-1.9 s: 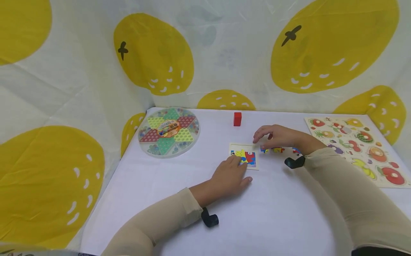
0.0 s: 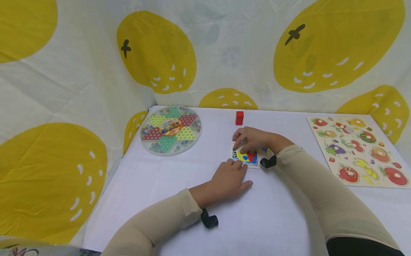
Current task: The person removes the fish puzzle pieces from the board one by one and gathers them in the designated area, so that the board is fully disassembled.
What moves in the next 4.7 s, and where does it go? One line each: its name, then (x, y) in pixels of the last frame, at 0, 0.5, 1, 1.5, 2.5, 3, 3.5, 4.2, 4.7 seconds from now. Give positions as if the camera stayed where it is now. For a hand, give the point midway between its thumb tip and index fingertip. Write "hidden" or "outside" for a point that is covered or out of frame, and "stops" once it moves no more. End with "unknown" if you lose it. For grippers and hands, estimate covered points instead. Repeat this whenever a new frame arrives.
left hand: (254, 177) (253, 177) (254, 173) (254, 173) (250, 174) (245, 173) stops

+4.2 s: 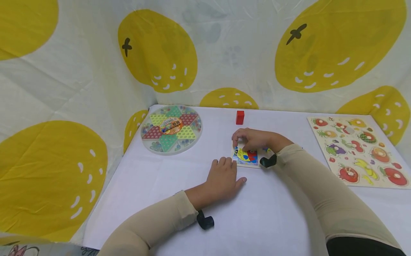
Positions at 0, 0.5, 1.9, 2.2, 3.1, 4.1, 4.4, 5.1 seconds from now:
yellow fish-eye puzzle piece: (238, 151) (237, 151) (241, 147) (245, 146) (269, 159) stops
right hand: (243, 150) (242, 150) (245, 146) (249, 145) (272, 157) (268, 150) (270, 156) (262, 153)

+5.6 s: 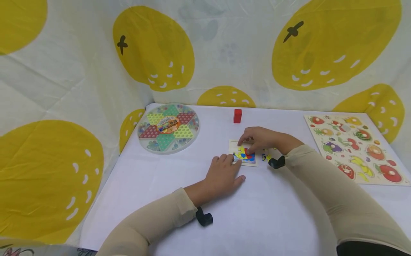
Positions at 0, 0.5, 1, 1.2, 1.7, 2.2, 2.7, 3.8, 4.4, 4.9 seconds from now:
yellow fish-body puzzle piece: (243, 152) (243, 152) (242, 152) (242, 152) (242, 151) (243, 151) (245, 150) (282, 159) stops
right hand: (246, 150) (246, 151) (247, 151) (248, 151) (248, 150) (246, 149) (249, 147) (286, 158) (285, 155) (268, 150)

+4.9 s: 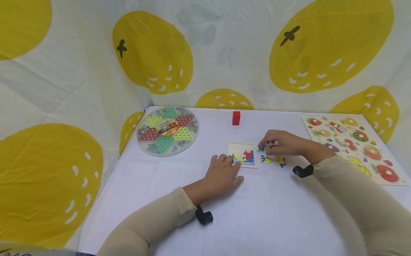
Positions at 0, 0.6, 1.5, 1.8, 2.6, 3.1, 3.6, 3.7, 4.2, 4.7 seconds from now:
left hand: (247, 172) (247, 173) (248, 172) (248, 173) (257, 174) stops
right hand: (267, 151) (252, 154) stops

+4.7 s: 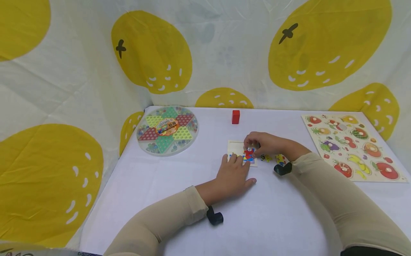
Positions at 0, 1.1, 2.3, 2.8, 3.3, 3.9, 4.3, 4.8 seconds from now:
red and blue puzzle piece: (250, 152) (249, 152) (296, 159) (300, 162) (300, 162) (300, 162) hidden hidden
left hand: (257, 173) (257, 172) (258, 174) (258, 174) (256, 175) (250, 178) (239, 172) (239, 172)
right hand: (253, 153) (253, 150) (298, 155) (300, 158) (294, 153) (274, 150) (252, 153) (239, 156)

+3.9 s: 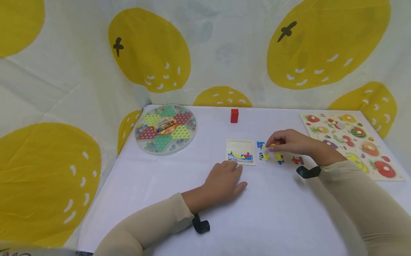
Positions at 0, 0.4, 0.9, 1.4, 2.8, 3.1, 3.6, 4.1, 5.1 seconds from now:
light blue corner puzzle piece: (232, 157) (232, 157) (232, 157) (232, 157) (233, 156) (233, 156) (234, 155) (235, 155) (255, 158)
left hand: (248, 177) (238, 170) stops
right hand: (273, 149) (250, 152) (237, 155) (237, 156) (237, 156) (238, 156) (239, 157) (239, 157) (261, 158)

